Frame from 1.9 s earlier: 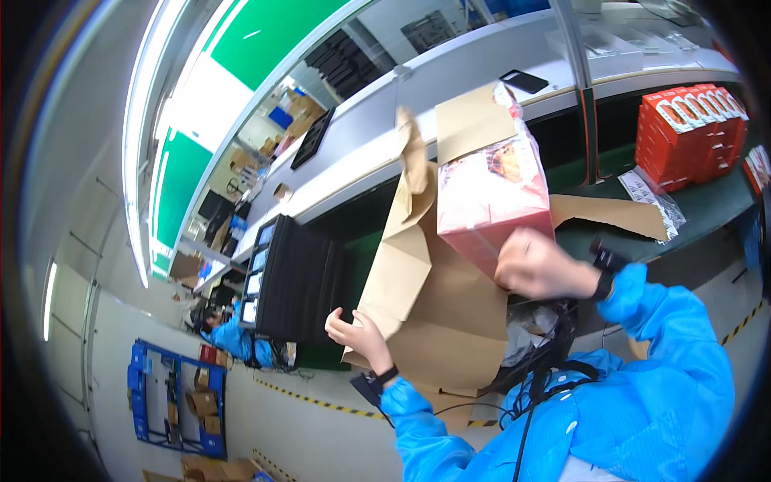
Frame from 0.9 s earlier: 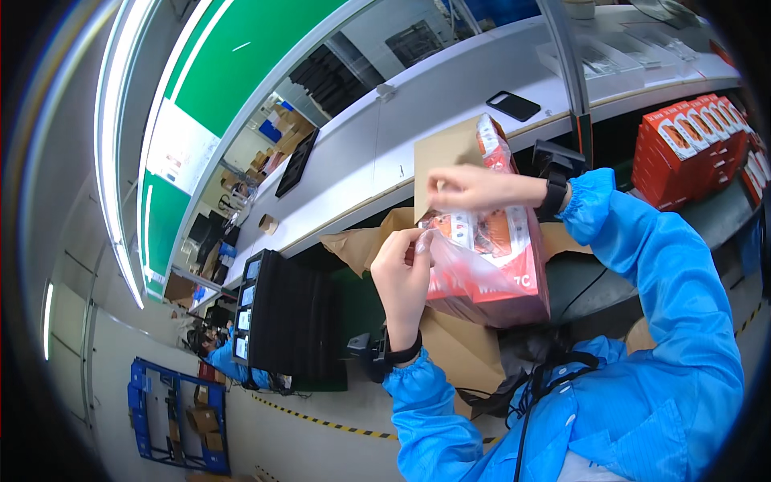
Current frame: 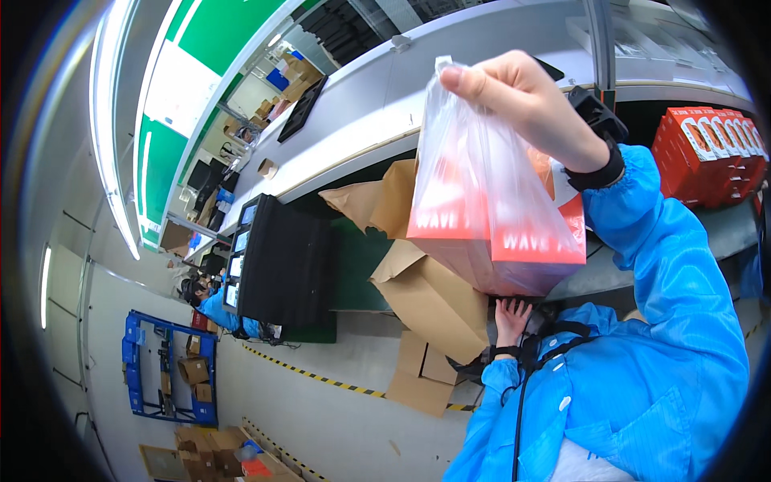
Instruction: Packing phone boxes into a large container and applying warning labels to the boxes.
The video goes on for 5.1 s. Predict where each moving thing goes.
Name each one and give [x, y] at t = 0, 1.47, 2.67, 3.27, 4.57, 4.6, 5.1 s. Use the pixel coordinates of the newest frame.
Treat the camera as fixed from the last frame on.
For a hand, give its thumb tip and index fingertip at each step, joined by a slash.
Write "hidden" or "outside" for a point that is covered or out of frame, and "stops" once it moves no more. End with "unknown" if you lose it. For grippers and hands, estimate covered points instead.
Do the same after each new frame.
brown kraft wrapping paper: [431, 295] [456, 250] [455, 265] stops
double stack of red phone boxes: [500, 223] [732, 238] hidden [691, 74] [640, 156] [641, 157] [653, 156]
clear plastic bag: [488, 181] [751, 256] [662, 119] [636, 93] hidden hidden hidden
left hand: [497, 299]/[507, 297] [559, 238]/[562, 238] [625, 207]/[590, 168] [570, 129]/[563, 130] [579, 233]/[579, 233] [579, 234]/[580, 235] [584, 250]/[586, 250]

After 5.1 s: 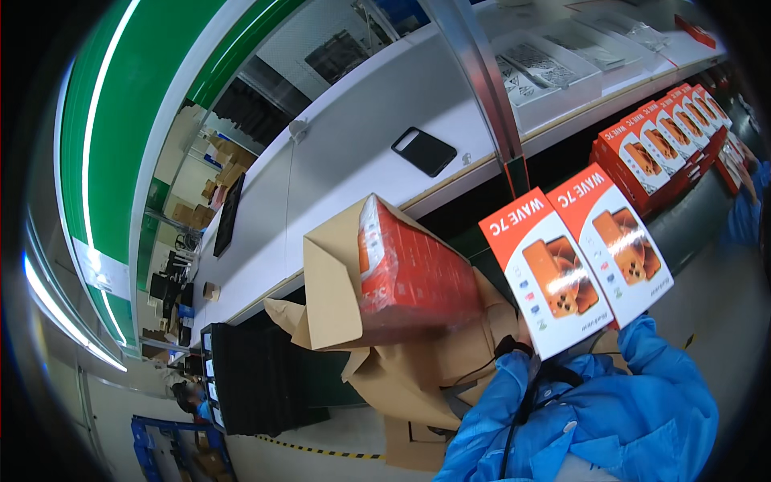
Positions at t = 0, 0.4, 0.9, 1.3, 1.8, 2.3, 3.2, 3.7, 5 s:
brown kraft wrapping paper: [404, 374] [404, 374] [385, 383] [381, 383] [371, 391] [371, 396] [329, 361] [311, 431] [310, 465]
double stack of red phone boxes: [412, 275] [412, 275] [412, 275] [412, 275] [412, 275] [387, 288] [364, 328] [357, 375] [407, 325]
clear plastic bag: [388, 275] [388, 275] [388, 275] [388, 275] [355, 263] [355, 273] [327, 312] [299, 349] [397, 329]
left hand: [531, 304]/[534, 302] [445, 345]/[452, 341] [320, 313]/[317, 301] [307, 283]/[292, 281] [271, 259]/[280, 233] [294, 267]/[296, 260] [342, 363]/[338, 356] [315, 460]/[310, 459] outside
right hand: [601, 272]/[600, 273] [590, 359]/[591, 369] [374, 307]/[367, 293] [373, 267]/[373, 254] [350, 255]/[349, 234] [313, 300]/[326, 242] [240, 283]/[264, 287] [176, 309]/[188, 315] [306, 292]/[308, 293]

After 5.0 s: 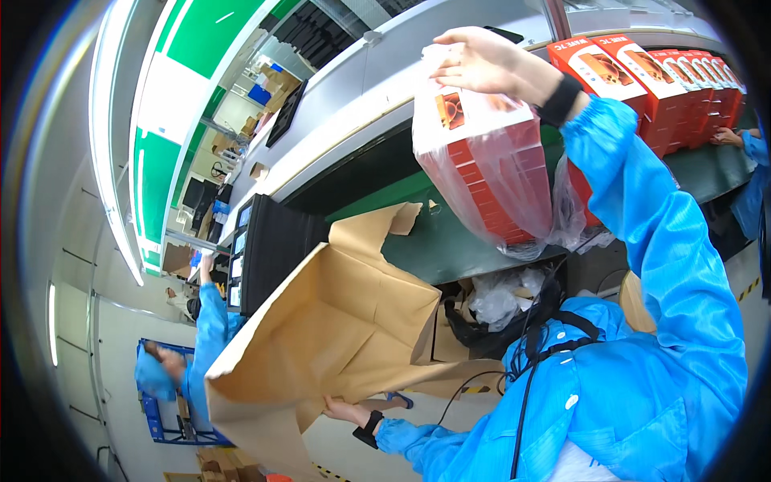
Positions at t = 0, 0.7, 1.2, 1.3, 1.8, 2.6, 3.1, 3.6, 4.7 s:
brown kraft wrapping paper: [331, 337] [406, 448] [545, 447] [552, 455] [606, 424] [679, 442] [708, 420] [682, 397] hidden
clear plastic bag: [482, 133] [500, 120] stops
left hand: [325, 396]/[321, 393] [414, 438]/[411, 429] [515, 436]/[512, 395] [519, 443]/[523, 402] [540, 391]/[542, 377] [557, 458]/[575, 399] [574, 405]/[580, 367] [566, 390]/[575, 372] [564, 471]/[579, 422]
right hand: [433, 43]/[427, 56] [503, 393]/[480, 363] [529, 419]/[511, 390] [537, 421]/[518, 396] [609, 396]/[596, 343] [609, 432]/[605, 419] [620, 414]/[652, 376] [652, 369]/[624, 360] [646, 372]/[630, 354]

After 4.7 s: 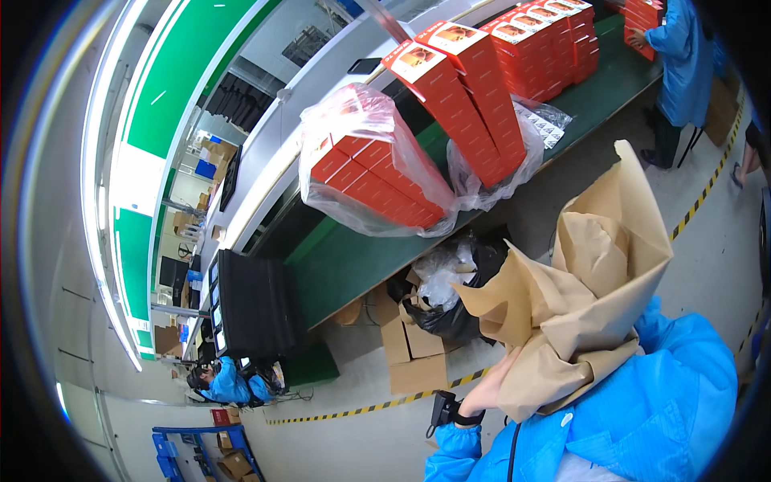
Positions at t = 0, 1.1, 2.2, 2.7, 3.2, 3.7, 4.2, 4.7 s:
brown kraft wrapping paper: [572, 301] [300, 344] [422, 265] [428, 269] [436, 273] [436, 273] [436, 273] hidden
black trash bag: [448, 301] [448, 301] [486, 255] [487, 258] [477, 271] [470, 288] [483, 267] [459, 274]
left hand: [524, 393]/[519, 343] [464, 388]/[450, 356] [481, 287]/[473, 275] [488, 269]/[482, 252] [469, 293]/[464, 275] [469, 343]/[459, 333] [502, 264]/[496, 259] [411, 199]/[405, 193]
right hand: [577, 277]/[561, 273] [429, 327]/[430, 333] [461, 263]/[460, 264] [455, 280]/[455, 285] [492, 309]/[487, 307] [559, 280]/[552, 281] [603, 230]/[596, 232] [562, 172]/[557, 175]

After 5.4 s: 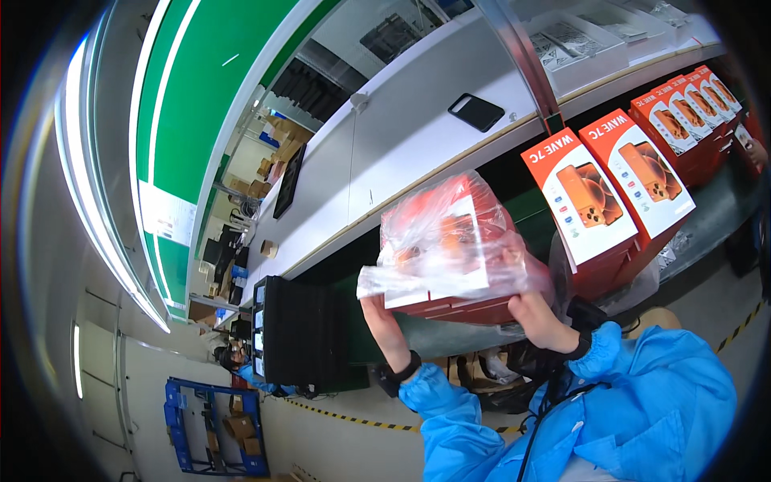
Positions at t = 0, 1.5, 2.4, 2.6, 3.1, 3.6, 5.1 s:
double stack of red phone boxes: [608, 199] [608, 199] [608, 199] [608, 199] [602, 205] [576, 208] [544, 225]
clear plastic bag: [620, 289] [620, 289] [627, 284] [614, 309] [600, 318] [581, 320] [574, 310]
clear plastic bag: [446, 247] [485, 338] stops
sheet of triangular warning labels: [655, 242] [655, 242] [655, 242] [655, 242] [655, 242] [655, 242] [650, 337]
left hand: [363, 297]/[365, 276] [510, 358]/[509, 355] [618, 306]/[619, 296] [597, 339]/[599, 336] [553, 342]/[553, 336] [550, 344]/[550, 331] [630, 333]/[632, 326]
right hand: [509, 306]/[503, 279] [564, 356]/[558, 350] [685, 360]/[679, 362] [682, 361]/[676, 362] [640, 255]/[630, 248] [609, 249]/[595, 247] [667, 352]/[664, 345]

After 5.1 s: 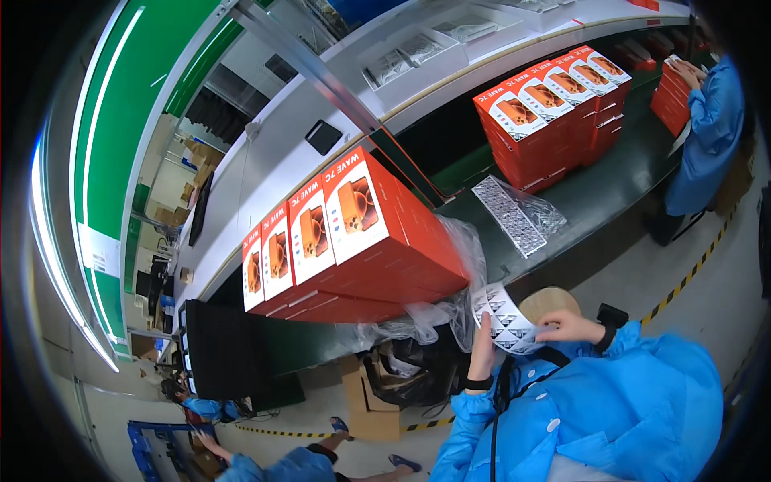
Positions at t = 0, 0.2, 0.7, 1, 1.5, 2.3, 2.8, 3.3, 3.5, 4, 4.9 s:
sheet of triangular warning labels: [506, 319] [493, 308] [434, 326] [376, 324] [345, 330] [322, 313] [323, 303] [313, 297] [319, 294] [338, 306] [377, 295]
triangular warning label: hidden hidden hidden [386, 328] [348, 328] [337, 261] [351, 252] [351, 251] [340, 247] stops
left hand: [492, 317]/[498, 310] [503, 316]/[496, 305] [443, 337]/[432, 325] [380, 333]/[372, 328] [361, 336]/[349, 324] [334, 331]/[322, 324] [341, 330]/[326, 321] [330, 324]/[324, 316] [327, 321]/[319, 310] [354, 344]/[342, 334] [360, 279]/[345, 258]
right hand: [540, 333]/[538, 326] [545, 354]/[539, 340] [459, 329]/[466, 328] [399, 330]/[404, 322] [364, 334]/[353, 318] [350, 263]/[359, 258] [356, 248]/[370, 249] [364, 245]/[375, 227] [344, 283]/[364, 254] [361, 307]/[375, 288] [398, 259]/[370, 234]

